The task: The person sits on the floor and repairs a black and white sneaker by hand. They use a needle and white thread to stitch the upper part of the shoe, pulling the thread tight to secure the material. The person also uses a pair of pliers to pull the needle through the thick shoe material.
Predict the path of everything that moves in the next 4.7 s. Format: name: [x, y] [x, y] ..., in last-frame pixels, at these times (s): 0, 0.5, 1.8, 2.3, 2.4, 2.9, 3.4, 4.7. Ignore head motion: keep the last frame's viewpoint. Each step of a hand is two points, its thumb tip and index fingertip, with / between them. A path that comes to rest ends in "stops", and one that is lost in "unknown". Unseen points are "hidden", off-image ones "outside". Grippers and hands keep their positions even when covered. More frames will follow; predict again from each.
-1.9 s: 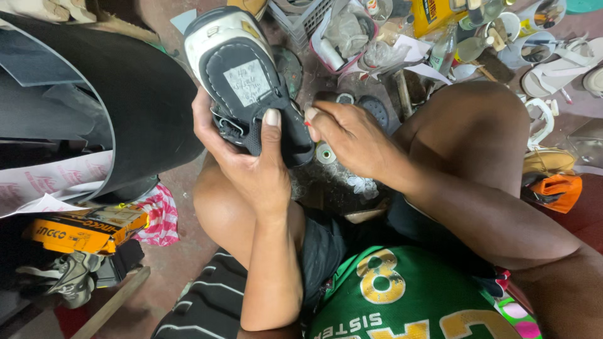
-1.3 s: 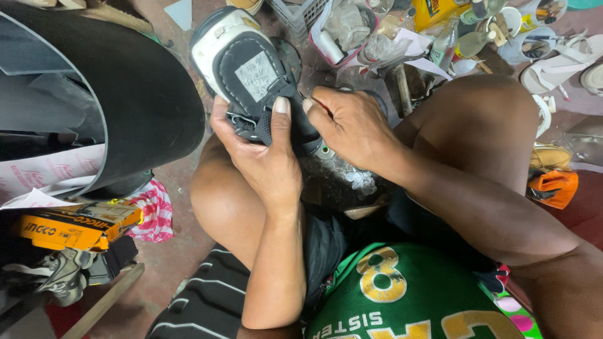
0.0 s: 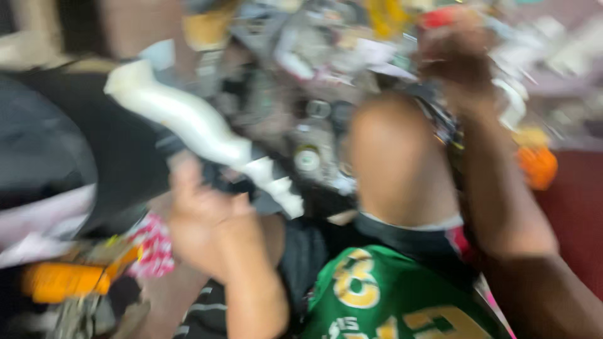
black and white sandal: [203, 137] [180, 192] [168, 174] [225, 154] [231, 152] [301, 106] [342, 101] [320, 103]
red-handled cutting tool: [436, 19] [404, 111] [424, 88] [424, 88] [424, 88] hidden hidden hidden
white thread: hidden [223, 148] hidden hidden hidden hidden [244, 132] [270, 148]
left hand: [214, 148]/[223, 139] [237, 159]/[234, 153] [209, 175]/[193, 150] [230, 198]/[217, 152] [227, 196]/[212, 144] [321, 137]/[260, 65] [173, 164]/[168, 160] [259, 153]/[256, 154]
right hand: [423, 65]/[424, 49] [403, 104]/[399, 103] [394, 157]/[389, 141] [400, 126]/[407, 124] [404, 104]/[407, 108] [322, 53]/[294, 33] [383, 20]/[310, 35] [339, 33]/[296, 54]

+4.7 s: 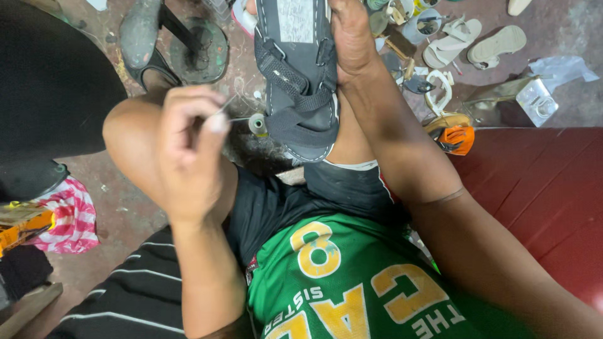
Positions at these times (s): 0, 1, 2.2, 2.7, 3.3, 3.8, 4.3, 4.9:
black and white sandal: [298, 71] [353, 55] [362, 89] [357, 82] [360, 77] [339, 79] [322, 76] [310, 72]
white thread: [236, 117] [165, 139] [192, 148] [277, 67] [227, 69] [187, 71] [143, 166] [186, 130]
left hand: [221, 122]/[219, 123] outside/[16, 221] [302, 103]/[305, 93] [240, 67]/[243, 68] [168, 92]/[101, 10] [71, 74]/[75, 86] outside [50, 191]/[59, 187]
right hand: outside/[273, 5] outside outside/[312, 24] outside/[305, 29] outside/[307, 23] [368, 3]/[295, 25] [346, 0]/[285, 19] [330, 5]/[274, 16]

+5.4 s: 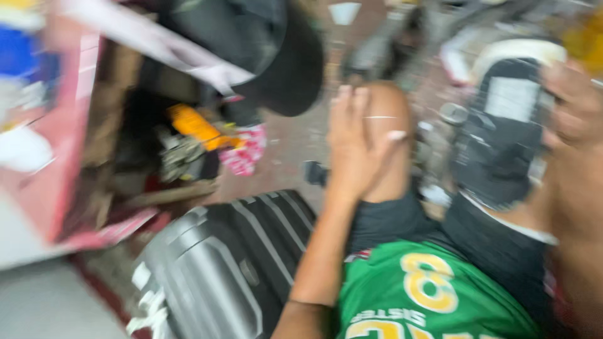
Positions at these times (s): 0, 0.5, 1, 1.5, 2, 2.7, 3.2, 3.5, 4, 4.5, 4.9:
black and white sandal: [504, 122] [410, 141] [410, 155] [415, 146] [412, 139] [419, 137] [412, 144] [410, 147] [427, 146] [486, 150] [453, 148]
wooden-handled stitching awl: hidden hidden [471, 136] [446, 185] [439, 180] [440, 176] [438, 182] [435, 180] [459, 177] [543, 184] [519, 188]
white thread: [379, 118] [379, 118] [379, 118] [379, 118] [379, 118] [379, 118] [379, 118] [379, 118] [364, 128] [342, 140] [310, 123]
left hand: [397, 132]/[364, 91] [430, 158]/[398, 136] [406, 172]/[392, 174] [406, 171]/[396, 154] [402, 164]/[394, 150] [413, 164]/[404, 143] [409, 170]/[402, 145] [411, 170]/[402, 146] [350, 120]/[352, 114] [320, 141]/[315, 141] [281, 135]/[275, 135]

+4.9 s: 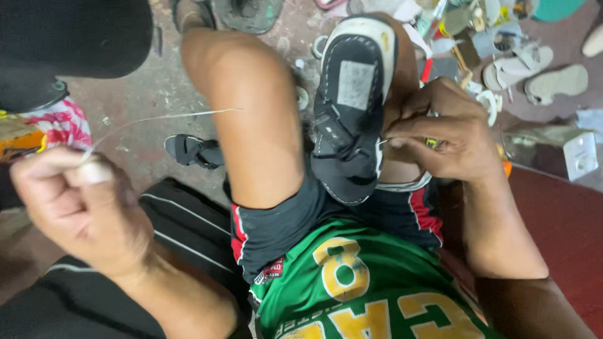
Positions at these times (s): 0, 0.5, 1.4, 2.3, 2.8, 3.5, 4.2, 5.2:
black and white sandal: [352, 108] [319, 146] [319, 146] [319, 146] [355, 130] [325, 160] [323, 160] [329, 161]
wooden-handled stitching awl: [426, 142] [391, 156] hidden hidden [369, 159] [351, 188] hidden hidden
white thread: [155, 118] [166, 153] [222, 97] [285, 141] [256, 142] [218, 144] [220, 159] [372, 149]
left hand: [102, 164]/[91, 167] [141, 170]/[128, 172] [151, 177]/[101, 154] [260, 140]/[265, 138] [325, 157]/[322, 147] [299, 193]/[291, 194] [305, 200]/[306, 197] [298, 195]/[293, 181]
right hand: [399, 141]/[394, 127] [315, 240]/[303, 197] [249, 160]/[255, 153] [347, 148]/[343, 114] [381, 164]/[373, 153] [362, 190]/[360, 182] [367, 192]/[360, 183] [454, 132]/[463, 122]

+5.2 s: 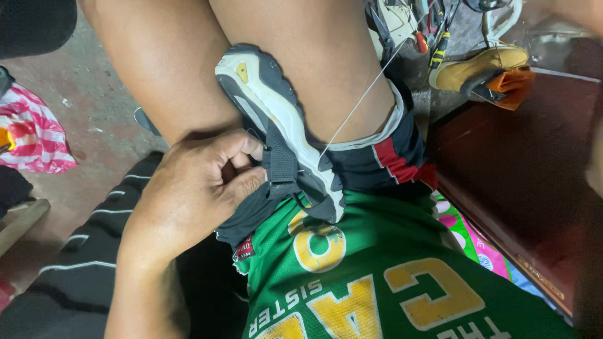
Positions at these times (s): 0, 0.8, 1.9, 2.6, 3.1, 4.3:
wooden-handled stitching awl: hidden [331, 155] [329, 146] [323, 156] hidden [346, 134]
white thread: [363, 97] [364, 107] [360, 106] [354, 100] [354, 98] [243, 163]
left hand: [262, 175]/[254, 159] [280, 165]/[254, 159] [278, 164]/[255, 147] [282, 162]/[261, 131] [280, 160]/[259, 128] [204, 137]/[218, 150]
right hand: [459, 58]/[471, 42] [360, 170]/[327, 152] [364, 171]/[323, 150] [354, 153]/[328, 149] [336, 152]/[327, 151] [323, 148]/[332, 141]

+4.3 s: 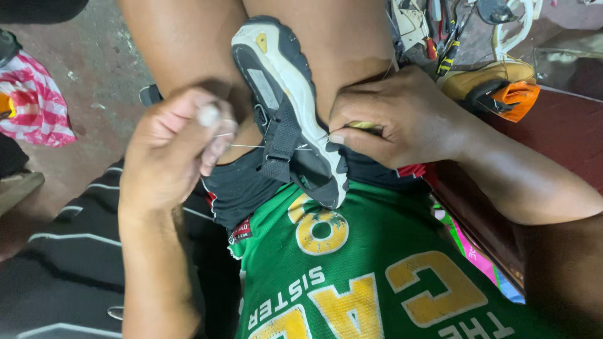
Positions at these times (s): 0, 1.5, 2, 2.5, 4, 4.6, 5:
black and white sandal: [289, 113] [290, 110] [295, 95] [295, 95] [295, 95] [292, 112] [285, 111]
wooden-handled stitching awl: [358, 125] hidden [377, 121] hidden [357, 161] [348, 145] [346, 146]
white thread: [253, 146] [191, 132] [345, 133] [348, 159] [373, 99] [266, 147] [216, 139]
left hand: [216, 115]/[229, 130] [289, 163]/[285, 169] [259, 134]/[249, 115] [326, 139]/[321, 131] [351, 175]/[326, 72] [237, 145]/[188, 172] [142, 123]/[117, 167]
right hand: [334, 138]/[343, 132] [335, 151]/[360, 125] [373, 125]/[428, 99] [353, 179]/[353, 121] [381, 154]/[365, 128] [313, 173]/[319, 119] [307, 166]/[313, 121]

